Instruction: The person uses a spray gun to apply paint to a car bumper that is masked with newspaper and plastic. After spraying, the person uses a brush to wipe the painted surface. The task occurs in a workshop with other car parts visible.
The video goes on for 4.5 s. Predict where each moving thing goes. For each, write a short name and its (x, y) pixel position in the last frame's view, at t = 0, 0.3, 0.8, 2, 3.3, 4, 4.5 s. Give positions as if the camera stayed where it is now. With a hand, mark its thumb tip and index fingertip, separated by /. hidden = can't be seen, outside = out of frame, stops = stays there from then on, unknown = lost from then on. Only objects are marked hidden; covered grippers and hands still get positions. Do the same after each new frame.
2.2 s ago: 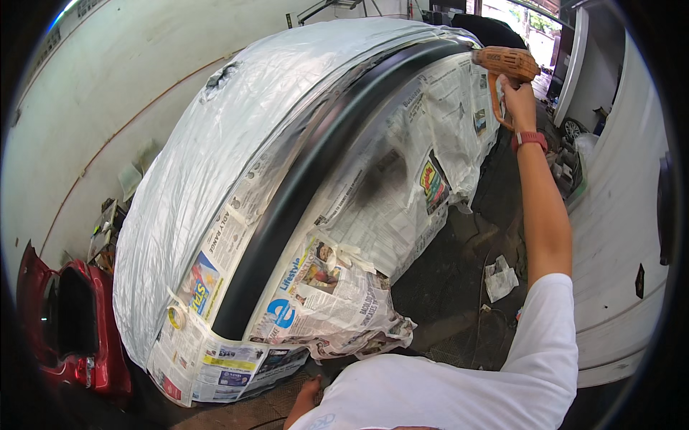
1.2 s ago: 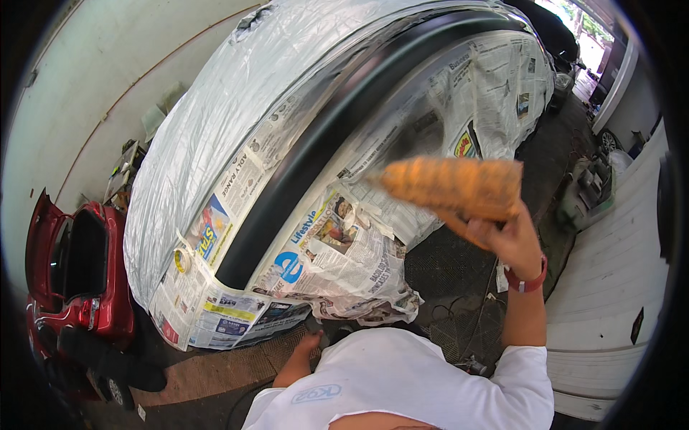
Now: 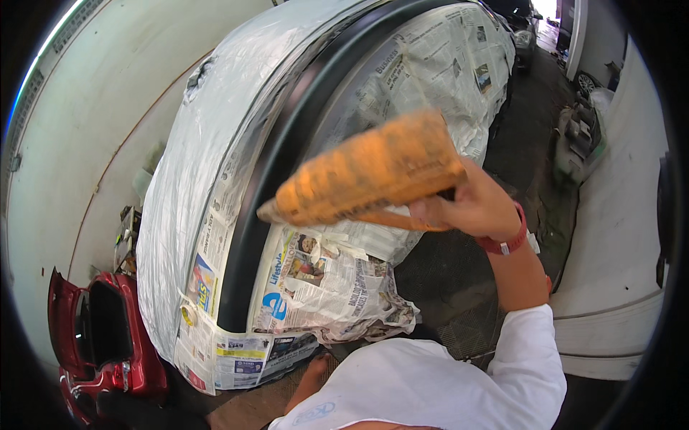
orange corded heat gun: (382, 174) (441, 30) (495, 81) (361, 310) (224, 209) outside (361, 44)
left hand: (329, 354)/(324, 357) (329, 350)/(323, 353) (326, 354)/(323, 360) (348, 374)/(334, 350) (254, 196)/(250, 208) outside (387, 64)/(372, 77)
right hand: (417, 211)/(397, 174) (435, 59)/(438, 48) (477, 109)/(484, 92) (378, 340)/(377, 306) (500, 267)/(500, 265) (519, 248)/(518, 248) (509, 250)/(509, 249)

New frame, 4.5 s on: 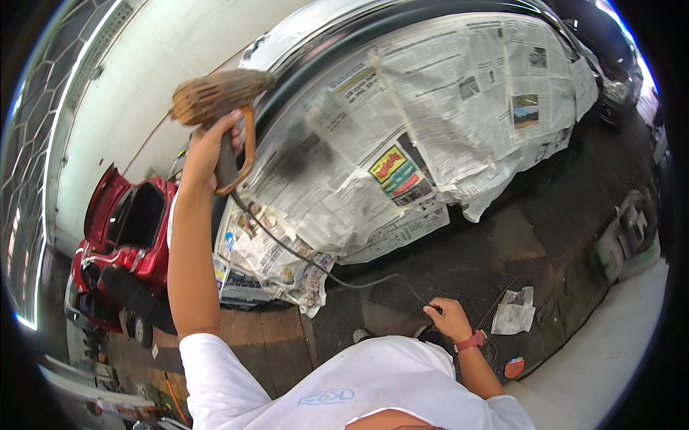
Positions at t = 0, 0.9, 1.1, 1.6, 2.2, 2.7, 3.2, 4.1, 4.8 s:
orange corded heat gun: (219, 102) (207, 153) (255, 75) outside (177, 115) (158, 190) (265, 1) (287, 46) (184, 248)
left hand: (237, 112)/(236, 119) (224, 159)/(224, 162) (280, 83)/(279, 90) (423, 3)/(420, 13) (186, 112)/(184, 124) (167, 182)/(166, 192) (289, 2)/(283, 15) (304, 58)/(299, 71) (195, 245)/(199, 252)
right hand: (427, 310)/(432, 309) (427, 306)/(431, 304) (437, 311)/(442, 310) (457, 320)/(462, 320) (419, 313)/(423, 309) (402, 321)/(405, 318) (427, 318)/(431, 315) (449, 313)/(453, 312) (423, 306)/(427, 303)

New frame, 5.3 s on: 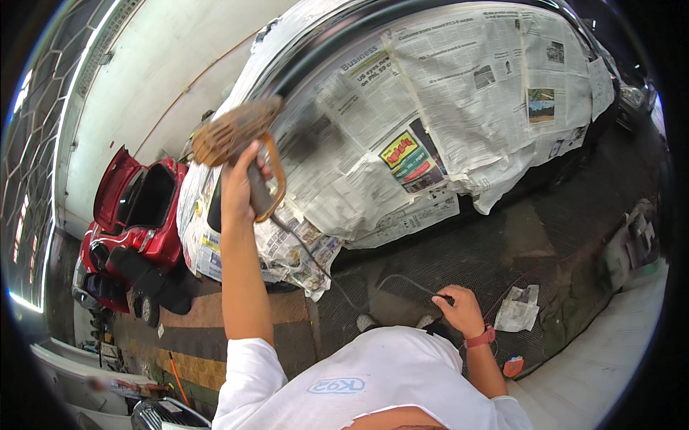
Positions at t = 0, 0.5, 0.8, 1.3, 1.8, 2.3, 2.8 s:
orange corded heat gun: (237, 135) outside (427, 14) (288, 174) (230, 189) outside outside
left hand: (257, 142)/(259, 146) (457, 18)/(451, 30) (463, 37)/(457, 48) (319, 184)/(313, 176) (266, 245)/(256, 222) (352, 305)/(355, 305) (348, 321)/(348, 325)
right hand: (437, 299)/(441, 296) (458, 311)/(462, 310) (456, 312)/(466, 299) (360, 256)/(362, 208) (274, 224)/(265, 186) (433, 34)/(445, 8) outside

